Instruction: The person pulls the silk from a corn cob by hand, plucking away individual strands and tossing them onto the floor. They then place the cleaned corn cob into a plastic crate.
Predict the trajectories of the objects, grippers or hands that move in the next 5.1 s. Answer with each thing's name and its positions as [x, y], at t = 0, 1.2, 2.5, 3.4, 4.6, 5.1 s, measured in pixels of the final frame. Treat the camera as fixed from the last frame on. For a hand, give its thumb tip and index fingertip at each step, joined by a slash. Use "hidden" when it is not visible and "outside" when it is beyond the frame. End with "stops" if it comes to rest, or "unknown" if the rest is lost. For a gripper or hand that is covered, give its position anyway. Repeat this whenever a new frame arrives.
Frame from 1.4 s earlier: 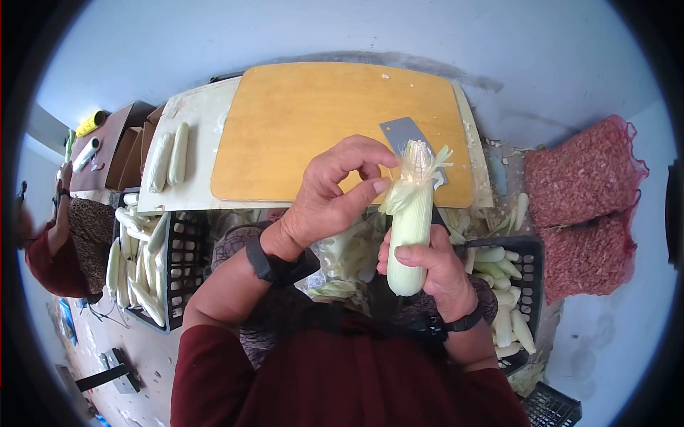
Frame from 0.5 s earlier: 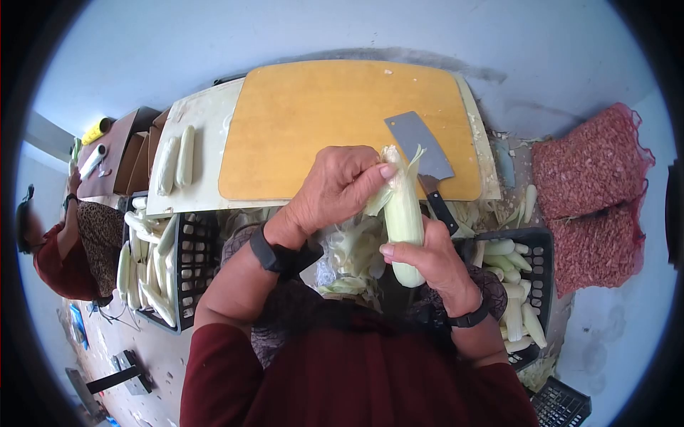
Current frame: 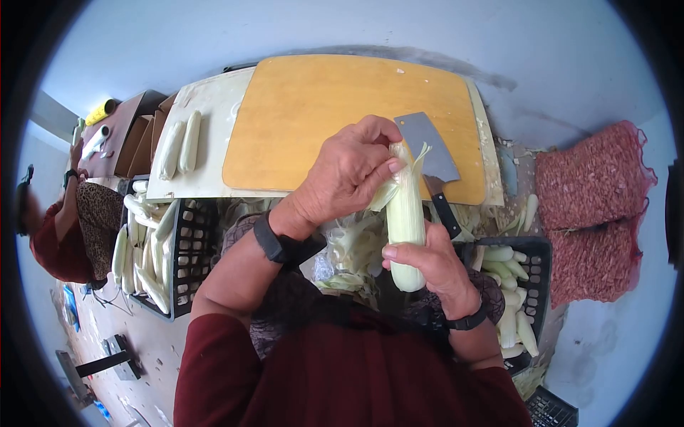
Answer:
pale green corn cob: [405, 219] [401, 227] [405, 229] [411, 228] [402, 238] [410, 239]
corn silk strands: hidden hidden [367, 152] hidden [296, 178] hidden
left hand: [399, 161]/[391, 163] [394, 157]/[385, 160] [358, 112]/[363, 133] [354, 138]/[365, 156] [315, 119]/[319, 139] [363, 179]/[366, 191]
right hand: [389, 249]/[388, 236] [390, 258]/[381, 249] [399, 260]/[387, 251] [410, 266]/[392, 251] [403, 283]/[385, 261] [414, 287]/[388, 263]

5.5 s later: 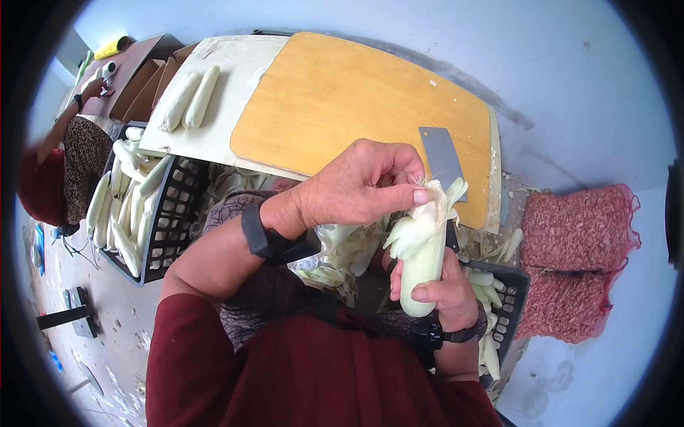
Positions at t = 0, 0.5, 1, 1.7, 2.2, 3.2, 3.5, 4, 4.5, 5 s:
pale green corn cob: [424, 252] [419, 243] [421, 243] [434, 226] [406, 181] [371, 143] [372, 132] [347, 148] [360, 172] [375, 181]
corn silk strands: hidden hidden [372, 221] [393, 186] hidden hidden hidden hidden hidden hidden
left hand: [424, 197]/[416, 195] [419, 191]/[399, 189] [419, 171]/[407, 191] [397, 155]/[404, 161] [388, 205]/[371, 218] [360, 80]/[390, 101] [367, 134]/[390, 145] [326, 116]/[371, 137] [342, 135]/[397, 174] [353, 135]/[399, 200]
right hand: [416, 293]/[401, 277] [404, 280]/[398, 261] [408, 283]/[399, 266] [413, 261]/[408, 244] [379, 214]/[379, 186] [352, 192]/[388, 185] [359, 170]/[396, 171] [377, 114]/[395, 109] [409, 119]/[382, 139] [444, 123]/[433, 125]

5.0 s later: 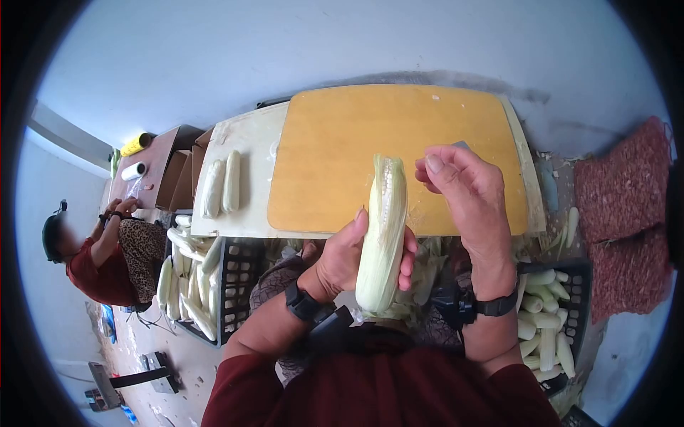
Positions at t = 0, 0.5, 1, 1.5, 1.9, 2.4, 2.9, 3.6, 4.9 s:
pale green corn cob: [384, 236] [388, 242] [395, 236] [401, 236] [413, 236] [419, 239] [407, 248] stops
left hand: [352, 201]/[414, 245] [359, 203]/[421, 251] [369, 200]/[425, 245] [375, 205]/[431, 249] [391, 205]/[441, 247] [402, 217]/[441, 247] [397, 229]/[434, 239] [391, 220]/[430, 244] [407, 251]/[431, 241]
right hand: [426, 164]/[424, 162] [408, 185]/[410, 173] [443, 166]/[440, 169] [426, 177]/[428, 169] [460, 176]/[457, 180] [452, 191]/[460, 172] [449, 190]/[447, 184] [458, 207]/[459, 204] [437, 205]/[434, 204]

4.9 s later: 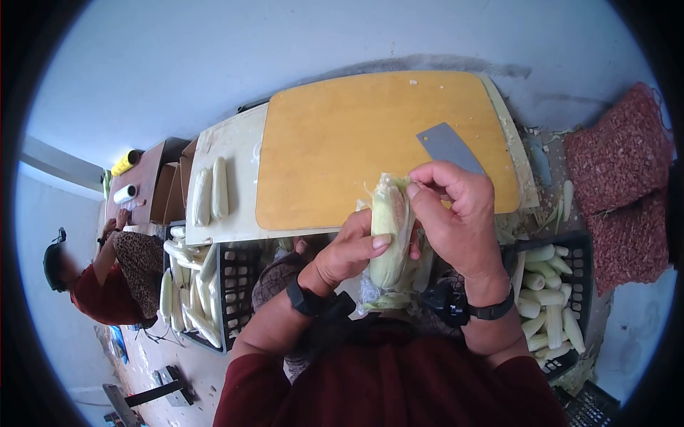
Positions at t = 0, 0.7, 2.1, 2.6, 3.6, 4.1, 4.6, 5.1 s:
pale green corn cob: [391, 231] [387, 238] [390, 217] [388, 210] [297, 205] [312, 193] [321, 210] [337, 208]
left hand: [386, 237]/[414, 225] [379, 242]/[414, 225] [407, 235]/[402, 201] [405, 231]/[395, 195] [227, 189]/[285, 158] [221, 171]/[272, 140] [251, 167]/[286, 159] [267, 161]/[312, 139]
right hand: [414, 187]/[411, 187] [401, 188]/[398, 199] [391, 198]/[391, 196] [444, 182]/[433, 190] [332, 272]/[342, 234] [341, 249]/[359, 214] [347, 260]/[366, 218] [356, 248]/[365, 226]

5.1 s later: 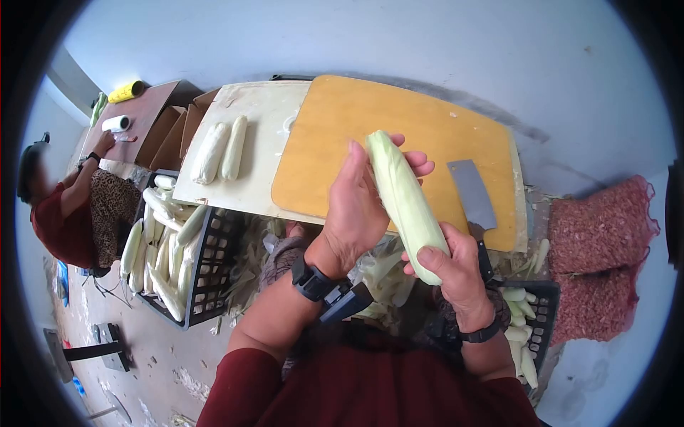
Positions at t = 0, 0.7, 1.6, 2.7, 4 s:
pale green corn cob: [407, 208] [413, 219] [435, 228] [428, 231] [434, 235]
left hand: [352, 139]/[403, 137] [426, 213]/[422, 195] [446, 243]/[438, 219] [436, 251]/[431, 222] [436, 253]/[442, 217]
right hand: [421, 249]/[413, 232] [425, 228]/[434, 216] [454, 235]/[452, 231] [448, 237]/[446, 234] [455, 237]/[454, 240]

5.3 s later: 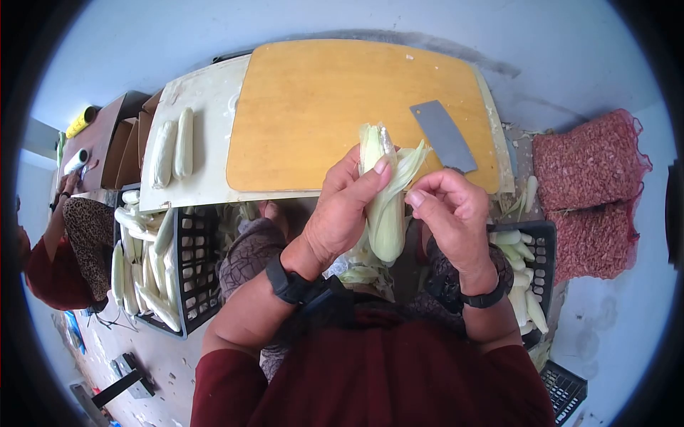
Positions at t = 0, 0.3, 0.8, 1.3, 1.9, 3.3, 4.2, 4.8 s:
pale green corn cob: [383, 194] [383, 198] [385, 198] [348, 174] [283, 140] [309, 154] [357, 162] [338, 194]
corn husk leaf: [406, 171] [408, 175] [412, 179] [412, 187] [428, 150] hidden hidden hidden
left hand: [383, 163]/[394, 151] [389, 166]/[399, 152] [396, 169]/[401, 158] [313, 117]/[347, 118] [207, 119]/[235, 106] [242, 116]/[272, 101] [354, 133]/[357, 118] [244, 102]/[289, 130]
right hand: [416, 193]/[412, 191] [409, 194]/[408, 186] [408, 197]/[410, 199] [448, 188]/[440, 190] [490, 164]/[483, 158] [340, 278]/[332, 230] [365, 235]/[369, 207] [357, 263]/[367, 218]

